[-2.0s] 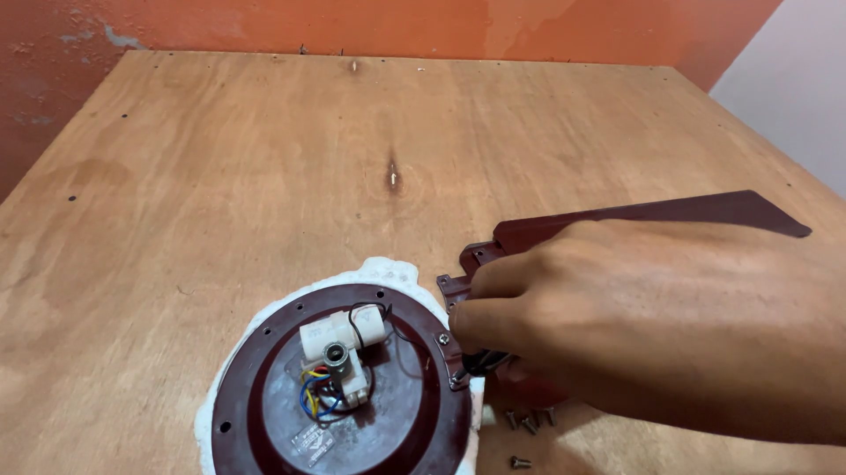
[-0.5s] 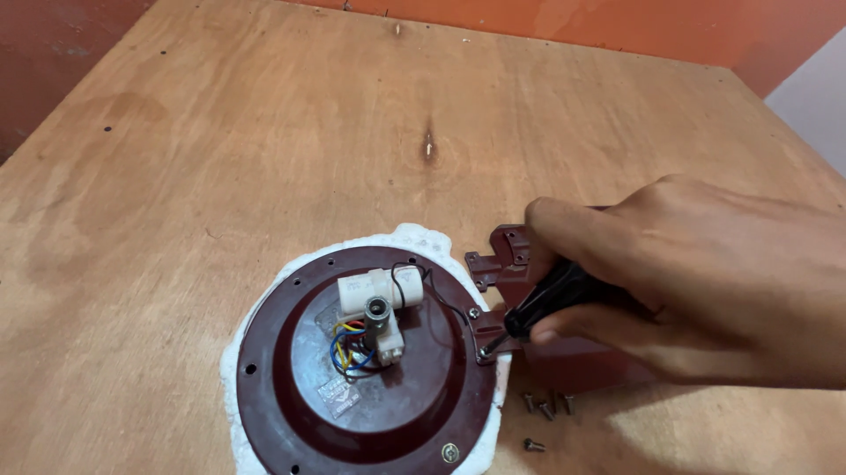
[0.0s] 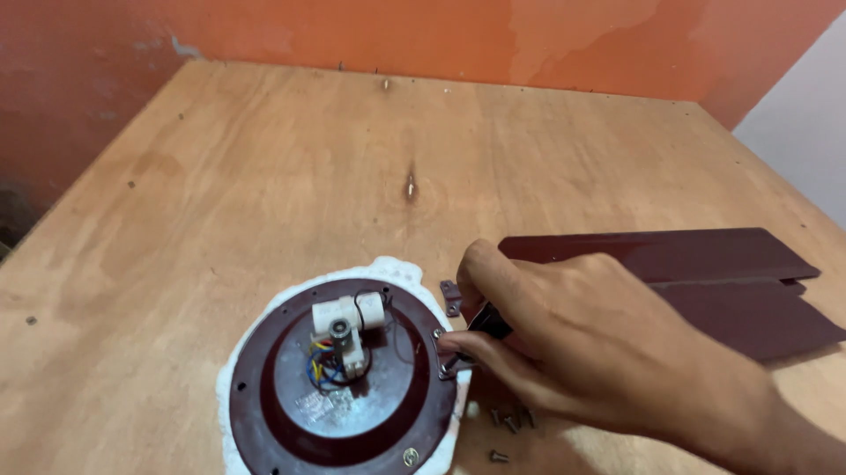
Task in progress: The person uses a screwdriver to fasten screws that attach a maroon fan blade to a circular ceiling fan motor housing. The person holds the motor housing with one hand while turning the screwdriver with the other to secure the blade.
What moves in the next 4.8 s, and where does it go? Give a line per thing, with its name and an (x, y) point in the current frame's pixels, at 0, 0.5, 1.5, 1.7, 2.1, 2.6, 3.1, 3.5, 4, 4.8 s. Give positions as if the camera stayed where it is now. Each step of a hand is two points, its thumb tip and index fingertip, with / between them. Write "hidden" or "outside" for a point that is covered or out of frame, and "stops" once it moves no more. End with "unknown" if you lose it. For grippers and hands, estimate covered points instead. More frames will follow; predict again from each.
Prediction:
black-handled screwdriver: (486, 325) (501, 342) (492, 307) (492, 293) (488, 289) (486, 302) (487, 301) (490, 309) (494, 303) (490, 323)
right hand: (462, 346)/(490, 298) (462, 341)/(513, 287) (463, 336)/(539, 255) (481, 323)/(529, 235) (468, 322)/(516, 232) (470, 332)/(512, 244) (485, 322)/(511, 237) (483, 324)/(507, 242) (484, 322)/(522, 244) (498, 328)/(517, 270)

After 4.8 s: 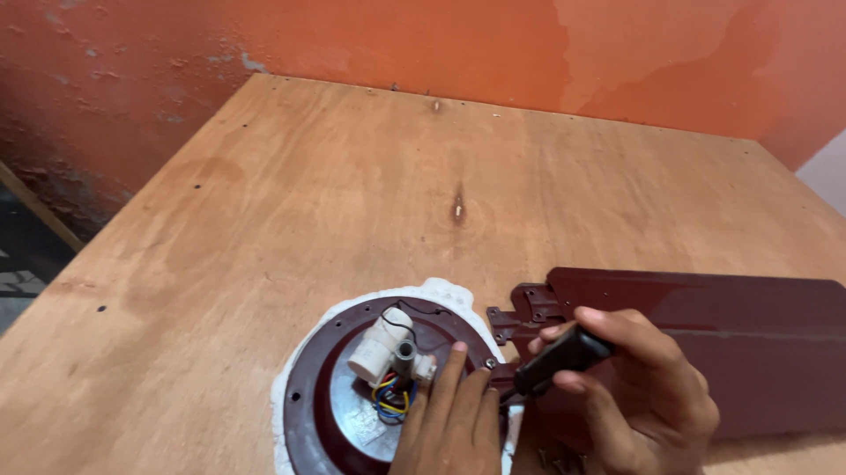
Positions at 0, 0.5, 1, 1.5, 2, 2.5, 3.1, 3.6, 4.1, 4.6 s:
black-handled screwdriver: (555, 363) (557, 365) (559, 366) (560, 372) (562, 374) (556, 362) (556, 365) (560, 380) (560, 388) (555, 377)
right hand: (562, 369)/(588, 312) (566, 366)/(601, 318) (573, 365)/(610, 327) (583, 371)/(620, 332) (581, 380)/(628, 341) (561, 371)/(618, 329) (552, 382)/(609, 332) (560, 390)/(609, 344) (556, 397)/(617, 352) (554, 398)/(605, 348)

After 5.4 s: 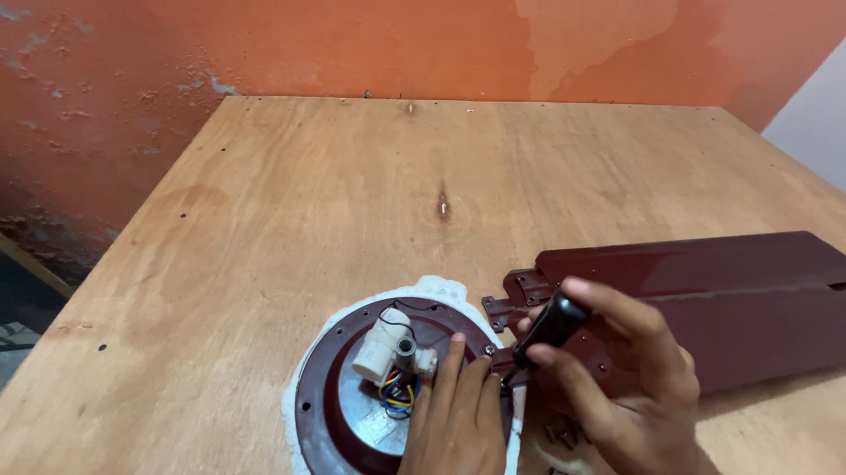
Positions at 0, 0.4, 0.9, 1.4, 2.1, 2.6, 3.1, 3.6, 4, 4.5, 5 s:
black-handled screwdriver: (546, 335) (565, 337) (566, 333) (580, 343) (584, 369) (591, 373) (590, 369) (589, 362) (584, 361) (582, 359) (590, 378)
right hand: (545, 356)/(578, 284) (568, 352)/(612, 284) (581, 341)/(622, 279) (590, 356)/(641, 294) (598, 369)/(656, 336) (610, 373)/(648, 336) (628, 377)/(673, 344) (620, 371)/(674, 340) (606, 366)/(671, 334) (586, 371)/(656, 323) (596, 376)/(662, 344)

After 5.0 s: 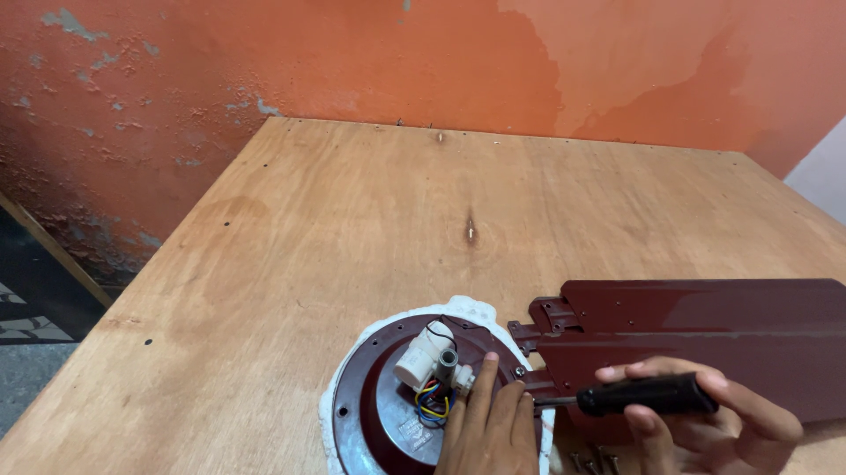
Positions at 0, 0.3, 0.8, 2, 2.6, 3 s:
right hand: (633, 395)/(700, 367) (643, 399)/(701, 372) (647, 399)/(702, 373) (651, 403)/(702, 369) stops

